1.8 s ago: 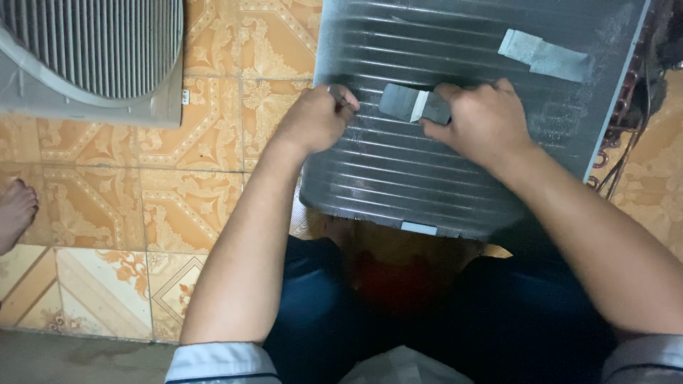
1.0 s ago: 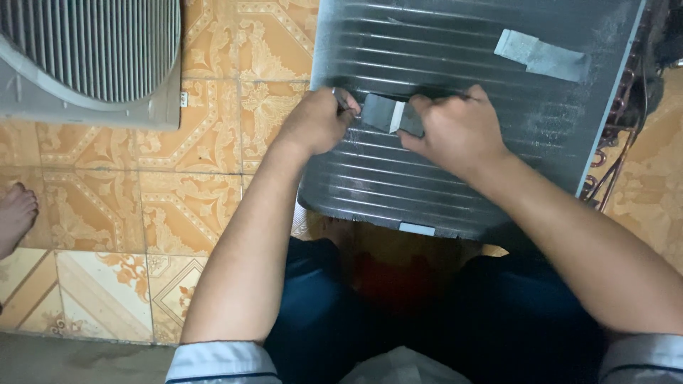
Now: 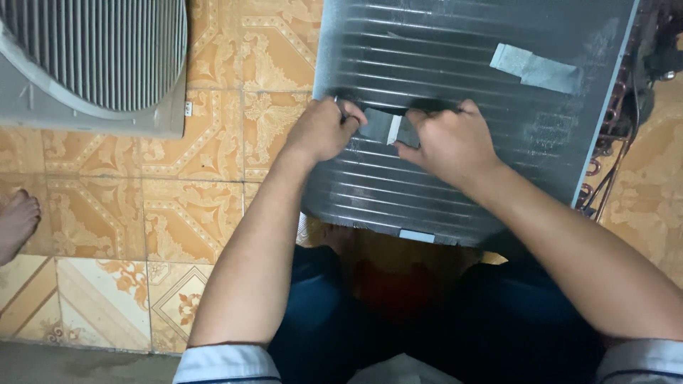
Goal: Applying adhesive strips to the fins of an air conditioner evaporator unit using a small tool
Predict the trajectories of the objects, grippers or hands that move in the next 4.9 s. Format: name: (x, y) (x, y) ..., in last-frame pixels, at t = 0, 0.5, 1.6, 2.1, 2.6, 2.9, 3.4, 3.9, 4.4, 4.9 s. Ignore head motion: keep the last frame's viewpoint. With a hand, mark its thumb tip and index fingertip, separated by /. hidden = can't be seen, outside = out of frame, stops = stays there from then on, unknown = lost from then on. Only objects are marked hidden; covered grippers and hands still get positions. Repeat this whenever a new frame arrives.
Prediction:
left hand: (353, 124)/(363, 127) (353, 125)/(353, 123) (347, 117)/(350, 122) (342, 117)/(354, 114) (342, 119)/(357, 113) (343, 119)/(358, 115) stops

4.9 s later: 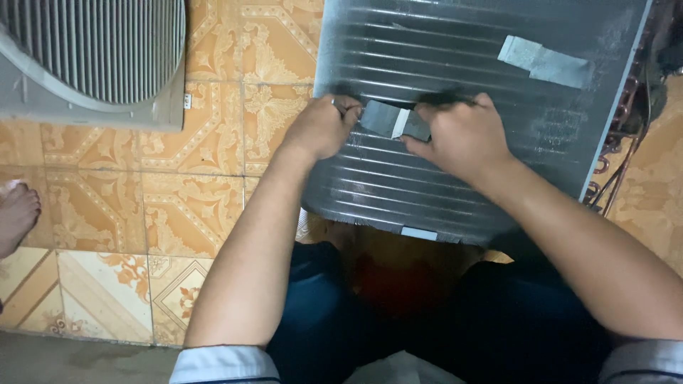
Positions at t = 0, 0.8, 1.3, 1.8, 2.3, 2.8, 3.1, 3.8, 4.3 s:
grey strip with white band: (401, 123) (397, 125) (395, 125) (396, 126) (397, 126) (397, 126) (397, 127) (395, 137) (393, 138)
thin metal tweezers: (340, 108) (338, 113) (337, 115) (341, 121) (340, 123) (344, 128) (338, 125) (335, 115) (338, 117)
left hand: (353, 113)/(360, 114) (346, 118)/(365, 110) (345, 122)/(368, 114) (347, 126)/(369, 120) (347, 127)/(368, 127) (349, 141)/(363, 147) (348, 139)/(361, 144) (348, 122)/(361, 123) (349, 123)/(358, 128)
right hand: (410, 143)/(423, 116) (408, 145)/(419, 118) (407, 144)/(419, 117) (407, 145)/(417, 116) (407, 144)/(420, 119) (409, 143)/(419, 118) (407, 145)/(419, 120) (402, 156)/(415, 130) (401, 156)/(415, 134)

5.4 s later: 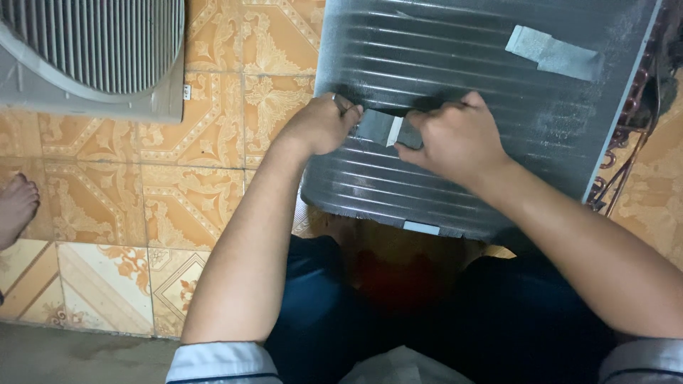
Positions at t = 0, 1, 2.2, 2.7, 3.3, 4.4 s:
grey strip with white band: (395, 131) (396, 130) (399, 127) (402, 123) (406, 121) (605, 149)
thin metal tweezers: (340, 105) (342, 103) (352, 105) (350, 105) hidden (430, 150)
left hand: (356, 109)/(355, 132) (361, 109)/(354, 128) (370, 114)/(360, 127) (357, 118)/(358, 120) (354, 123)/(368, 119) (490, 161)/(497, 155)
right hand: (402, 151)/(417, 124) (406, 148)/(418, 122) (407, 149)/(423, 123) (411, 141)/(424, 116) (412, 141)/(430, 114) (655, 169)/(644, 146)

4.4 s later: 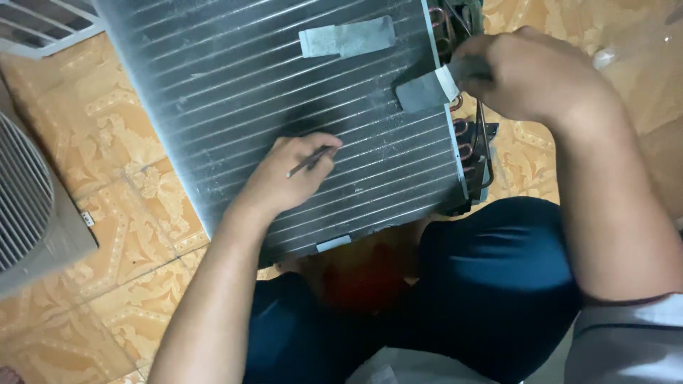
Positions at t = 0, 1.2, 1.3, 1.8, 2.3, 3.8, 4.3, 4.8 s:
grey strip with white band: (440, 85) (384, 84) (375, 96) stops
thin metal tweezers: (311, 160) (313, 136) stops
left hand: (330, 159)/(339, 147) (311, 132)/(278, 100) (294, 114)/(266, 55) (282, 207)/(280, 177) (275, 218)/(275, 185) unknown
right hand: (485, 83)/(470, 65) (434, 112)/(431, 44) (441, 98)/(446, 29) (541, 202)/(566, 193) (524, 232)/(533, 229) unknown

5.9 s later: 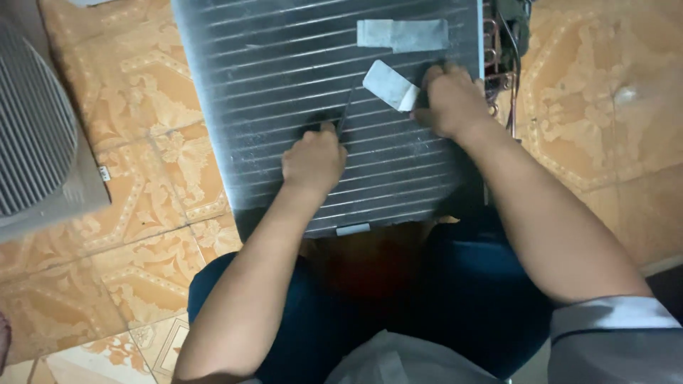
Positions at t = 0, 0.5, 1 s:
grey strip with white band: (402, 94) (453, 96) (474, 114)
grey stepped strip: (402, 34) (402, 34) (407, 80)
left hand: (336, 150)/(326, 143) (350, 122)/(328, 102) (370, 87)/(365, 55)
right hand: (416, 118)/(430, 84) (486, 113)/(462, 95) (494, 125)/(490, 116)

